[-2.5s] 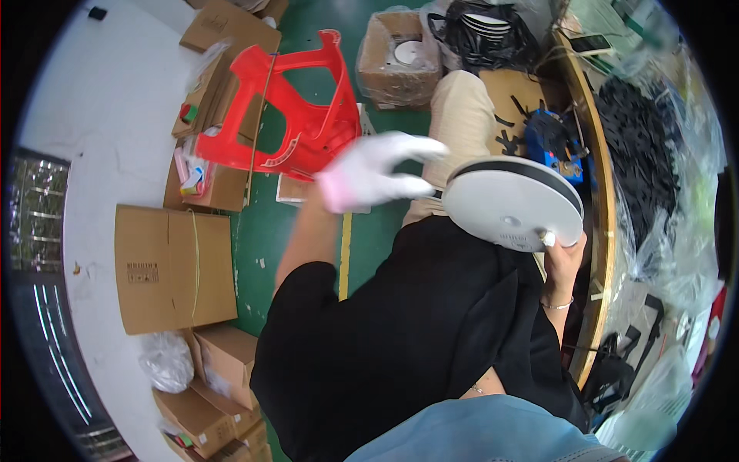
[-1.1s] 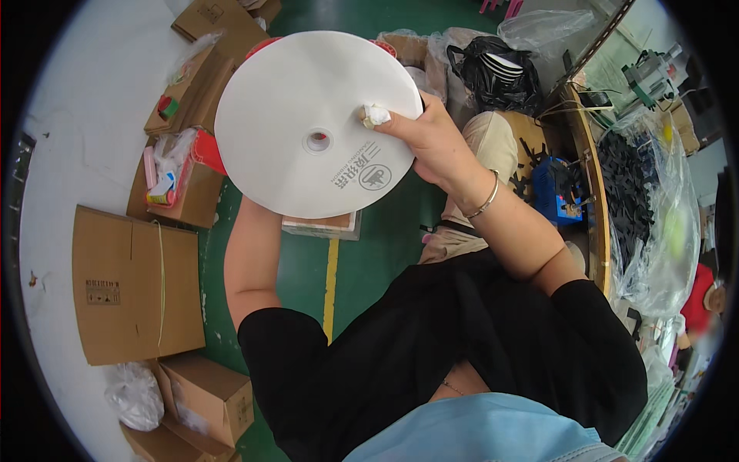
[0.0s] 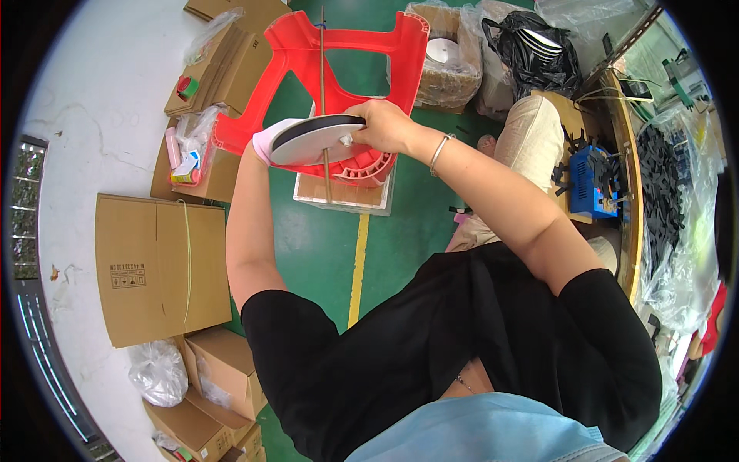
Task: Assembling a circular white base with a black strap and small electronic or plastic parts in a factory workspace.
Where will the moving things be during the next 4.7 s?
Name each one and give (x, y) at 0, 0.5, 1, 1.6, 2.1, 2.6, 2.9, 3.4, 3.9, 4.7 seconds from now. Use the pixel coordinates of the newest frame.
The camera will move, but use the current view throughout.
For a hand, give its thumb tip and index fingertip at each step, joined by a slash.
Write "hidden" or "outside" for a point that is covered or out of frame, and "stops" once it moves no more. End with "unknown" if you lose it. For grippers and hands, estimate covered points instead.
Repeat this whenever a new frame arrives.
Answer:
white spool of black strap: (319, 140) (321, 142) (327, 137) (274, 148) (274, 149) (285, 153) (281, 155) (282, 149) (284, 143) (284, 143)
thin long rod: (324, 110) (324, 110) (324, 110) (287, 98) (291, 87) stops
left hand: (309, 135)/(320, 130) (317, 172)/(276, 164) (299, 185)/(298, 181) (262, 190)/(269, 191) (238, 150)/(211, 144) (277, 129)/(258, 110) (303, 132)/(286, 103) (328, 113)/(318, 102) (573, 206)/(574, 183) (582, 195)/(592, 176)
right hand: (348, 141)/(339, 126) (353, 138)/(351, 128) (354, 131)/(350, 119) (362, 118)/(360, 117) (509, 194)/(502, 191) (546, 216)/(540, 213) (544, 233)/(542, 228) (559, 239)/(553, 235) (581, 239)/(576, 236) (626, 191)/(608, 178)

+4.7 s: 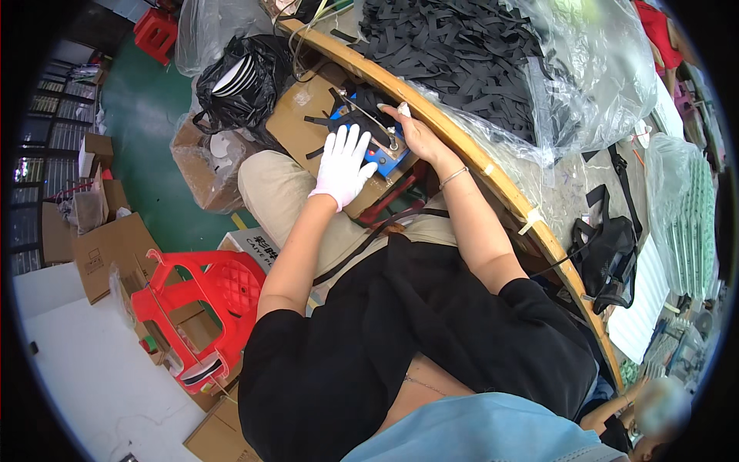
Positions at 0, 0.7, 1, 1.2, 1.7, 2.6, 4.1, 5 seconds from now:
long black strap: (381, 228) (381, 228) (381, 228) (381, 228) (381, 228) (381, 228) (342, 241) (355, 172)
bunch of short black strap pieces: (361, 113) (361, 113) (361, 113) (361, 113) (378, 131) hidden hidden hidden
left hand: (374, 163)/(365, 133) (363, 158)/(374, 140) (330, 171)/(332, 156) (347, 167)/(340, 150) (383, 144)/(374, 121) (432, 20)/outside (307, 260)/(304, 267) (372, 172)/(376, 173)
right hand: (401, 107)/(384, 109) (407, 108)/(388, 117) (473, 34)/(475, 39) (480, 62)/(483, 58) (471, 119)/(473, 116) (470, 120)/(474, 115) (398, 219)/(405, 215) (394, 163)/(393, 159)

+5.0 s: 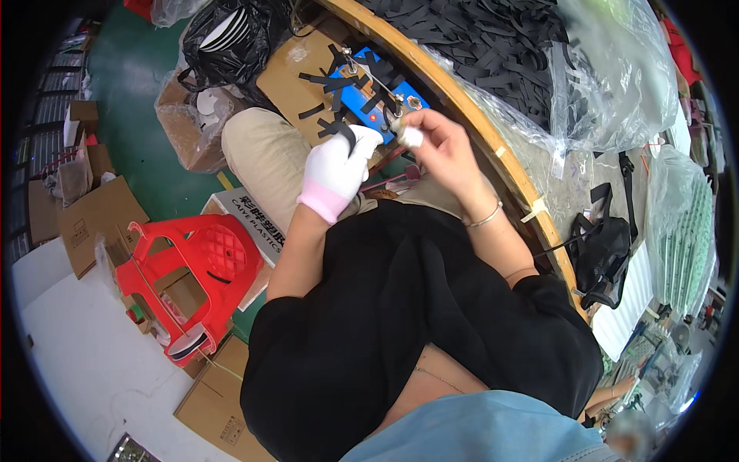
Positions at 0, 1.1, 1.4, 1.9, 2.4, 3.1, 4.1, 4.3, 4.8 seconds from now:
long black strap: (350, 136) (389, 128) (394, 121) (391, 87) (382, 77) (358, 89) (378, 75) (380, 75) (366, 76)
left hand: (375, 143)/(379, 144) (379, 134)/(382, 147) (384, 131)/(389, 144) (362, 102)/(368, 112) (357, 92)/(362, 100) (348, 92)/(354, 101) (353, 88)/(355, 99) (355, 88)/(356, 100) (358, 77)/(361, 85)
right hand: (401, 136)/(400, 131) (409, 132)/(411, 128) (409, 122)/(410, 121) (429, 68)/(432, 68) (416, 59)/(418, 59) (410, 59)/(420, 58) (412, 58)/(419, 57) (415, 59)/(419, 59) (410, 50)/(414, 48)

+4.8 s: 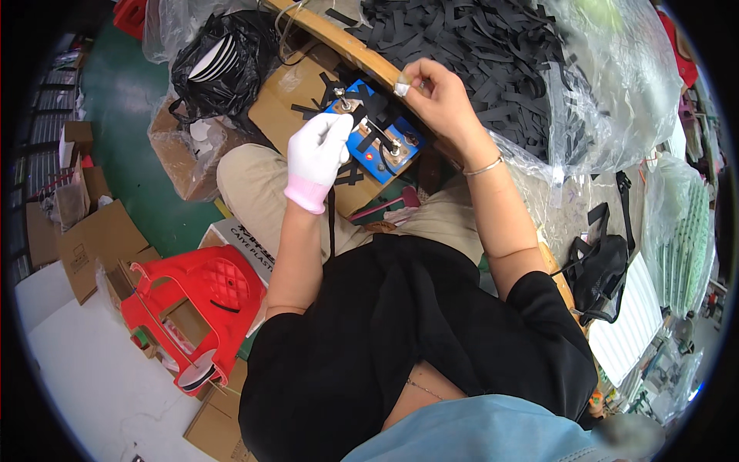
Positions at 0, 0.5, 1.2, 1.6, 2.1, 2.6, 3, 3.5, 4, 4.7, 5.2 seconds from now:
long black strap: (357, 114) (377, 109) (357, 121) (363, 112) (362, 113) (380, 107) (372, 111) (353, 120) (378, 109) (351, 125) (378, 110)
left hand: (349, 121)/(353, 128) (361, 123)/(360, 132) (346, 130)/(347, 139) (354, 117)/(354, 122) (353, 118)/(352, 126) (364, 122)/(362, 132) (349, 129)/(347, 142) (344, 126)/(347, 135) (363, 118)/(362, 131) (343, 130)/(344, 140) (365, 116)/(364, 127)
right hand: (401, 86)/(406, 82) (400, 97)/(403, 94) (405, 94)/(410, 88) (391, 98)/(399, 93) (406, 88)/(406, 82) (400, 98)/(401, 98) (406, 94)/(411, 93) (400, 90)/(406, 82) (401, 102)/(403, 99) (405, 95)/(410, 90) (392, 107)/(394, 106)

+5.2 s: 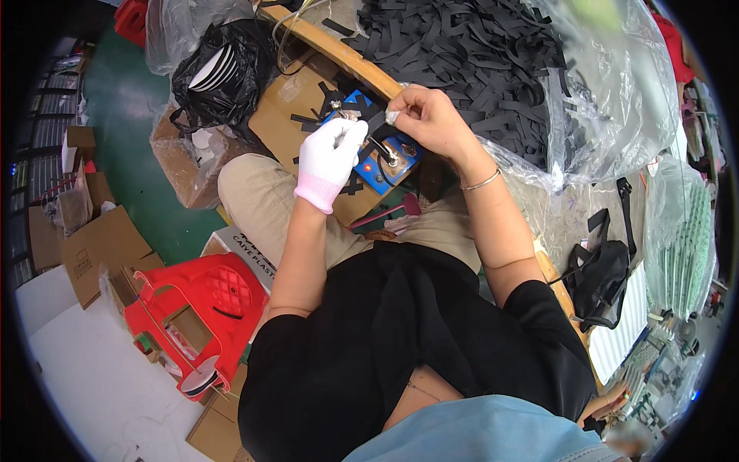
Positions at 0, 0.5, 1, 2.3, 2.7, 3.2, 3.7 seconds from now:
long black strap: (376, 121) (371, 123) (362, 124) (360, 129) (380, 120) (372, 122) (364, 123)
left hand: (363, 128)/(363, 138) (347, 143)/(346, 153) (349, 132)/(352, 139) (348, 137)/(351, 148) (366, 133)/(366, 144) (348, 141)/(349, 154) (352, 132)/(356, 142)
right hand: (391, 119)/(393, 117) (407, 105)/(411, 104) (394, 110)/(396, 106) (396, 110)/(399, 107) (401, 113)/(405, 110) (406, 106)/(410, 105) (393, 116)/(395, 109)

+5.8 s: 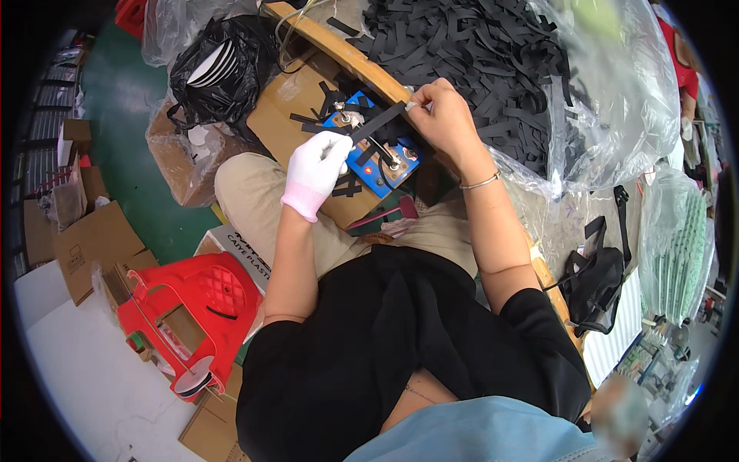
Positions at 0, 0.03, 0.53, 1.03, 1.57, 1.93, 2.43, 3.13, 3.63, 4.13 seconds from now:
long black strap: (375, 124) (375, 124) (356, 136) (302, 187) hidden hidden hidden hidden hidden hidden
left hand: (350, 143)/(351, 150) (349, 143)/(350, 150) (349, 144)/(349, 154) (275, 160)/(320, 155) (158, 158)/(180, 165) (128, 193)/(142, 190) (138, 393)/(140, 384) (207, 380)/(193, 370) (195, 362)/(194, 364) (203, 388)/(195, 386)
right hand: (415, 108)/(418, 106) (414, 108)/(418, 107) (414, 108)/(418, 107) (419, 85)/(421, 73) (445, 76)/(441, 78) (447, 72)/(439, 74) (454, 54)/(443, 57) (457, 52)/(445, 54) (455, 56)/(445, 56) (452, 58)/(445, 62)

